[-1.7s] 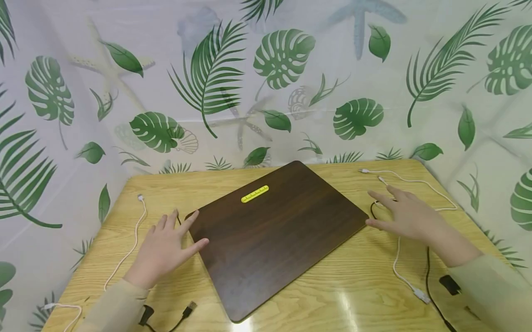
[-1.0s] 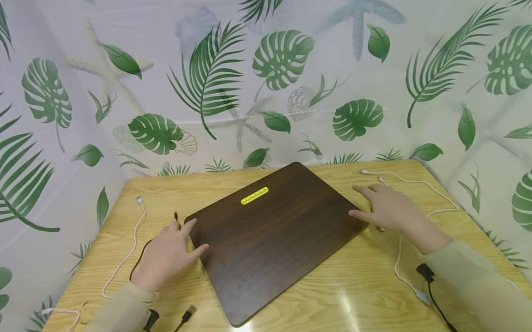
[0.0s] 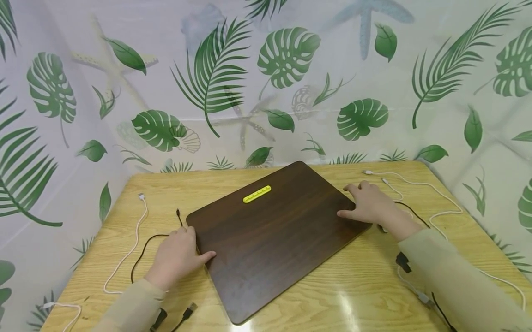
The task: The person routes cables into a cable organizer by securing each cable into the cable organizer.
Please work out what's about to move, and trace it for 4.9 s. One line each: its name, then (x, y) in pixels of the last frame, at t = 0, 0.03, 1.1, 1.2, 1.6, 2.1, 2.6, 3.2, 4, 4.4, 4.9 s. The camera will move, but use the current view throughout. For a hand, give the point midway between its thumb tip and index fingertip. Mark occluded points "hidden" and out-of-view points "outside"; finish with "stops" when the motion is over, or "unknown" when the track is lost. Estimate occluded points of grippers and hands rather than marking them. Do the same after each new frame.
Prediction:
dark wooden board with yellow cable organizer: (272, 236) (272, 236) (272, 236) (273, 235) (273, 236) (274, 234) (278, 229) (281, 228) (284, 223) (282, 221) (281, 221)
left hand: (216, 238) (217, 239) (221, 241) (222, 244) (223, 245) (223, 240) (226, 232) (231, 220) (236, 216) (234, 211) (232, 209)
right hand: (343, 198) (343, 198) (344, 203) (345, 205) (346, 207) (347, 210) (349, 209) (346, 215) (347, 221) (345, 224) (344, 226)

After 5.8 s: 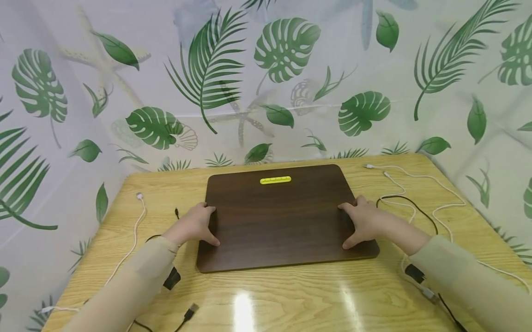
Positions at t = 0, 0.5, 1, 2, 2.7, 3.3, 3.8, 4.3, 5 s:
left hand: (230, 220) (230, 220) (229, 220) (230, 222) (216, 218) (202, 215) (186, 218) (180, 225) (173, 234)
right hand: (342, 221) (343, 220) (342, 222) (340, 218) (321, 206) (301, 204) (279, 206) (253, 207) (239, 215)

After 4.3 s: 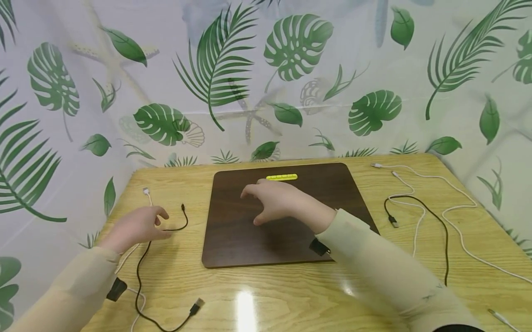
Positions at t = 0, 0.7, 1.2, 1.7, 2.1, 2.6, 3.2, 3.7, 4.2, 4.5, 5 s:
short black USB cable: (138, 275) (138, 275) (138, 275) (138, 275) (142, 282) (143, 286) (138, 294) (148, 295) (172, 294) (181, 286) (192, 271)
left hand: (186, 223) (179, 231) (182, 230) (184, 233) (191, 230) (194, 231) (192, 237) (194, 233) (199, 215) (200, 201) (205, 179)
right hand: (259, 208) (244, 215) (240, 221) (238, 225) (239, 228) (239, 229) (240, 229) (244, 227) (249, 226) (251, 229) (245, 250)

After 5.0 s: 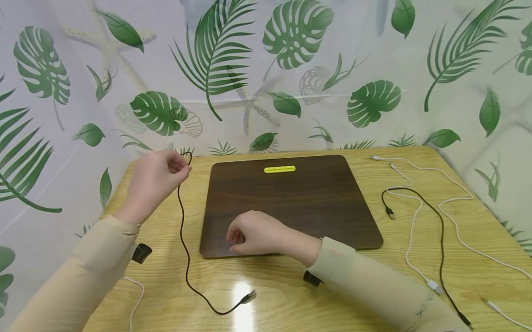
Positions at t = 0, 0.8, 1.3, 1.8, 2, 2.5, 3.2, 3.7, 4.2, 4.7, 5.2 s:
short black USB cable: (188, 257) (195, 228) (204, 220) (209, 221) (213, 225) (225, 236) (240, 235) (256, 235) (255, 231) (256, 228) (269, 226)
left hand: (202, 168) (200, 147) (197, 144) (192, 153) (190, 160) (195, 188) (208, 218) (223, 237) (222, 238) (221, 235) (241, 240)
right hand: (242, 241) (248, 279) (261, 268) (284, 249) (291, 238) (298, 217) (301, 195) (300, 178) (296, 170) (293, 165) (293, 160)

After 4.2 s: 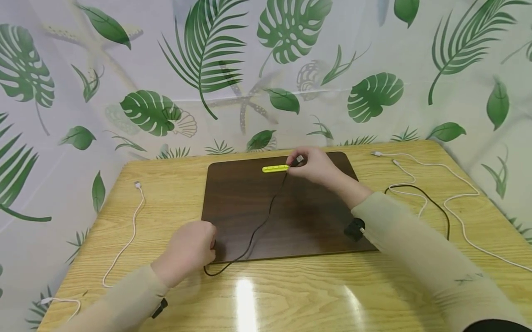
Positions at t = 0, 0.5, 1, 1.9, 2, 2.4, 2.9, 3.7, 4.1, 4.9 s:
short black USB cable: (254, 234) (253, 232) (267, 229) (273, 232) (273, 232) (273, 234) (273, 233) (276, 236) stops
left hand: (219, 242) (217, 239) (238, 245) (235, 251) (235, 254) (231, 254) (234, 257) (236, 253) stops
right hand: (295, 169) (292, 164) (292, 159) (291, 160) (291, 160) (287, 162) (283, 160) (282, 165) (280, 169) (277, 168)

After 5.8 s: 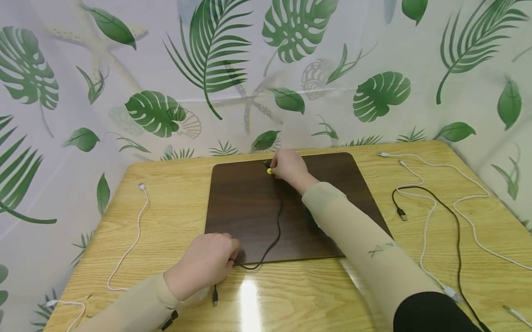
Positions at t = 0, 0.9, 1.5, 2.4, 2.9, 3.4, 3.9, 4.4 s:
left hand: (241, 253) (239, 251) (239, 252) (238, 252) (239, 252) (239, 252) (235, 252) (224, 244)
right hand: (280, 170) (280, 169) (279, 169) (280, 169) (280, 169) (280, 170) (275, 175) (258, 180)

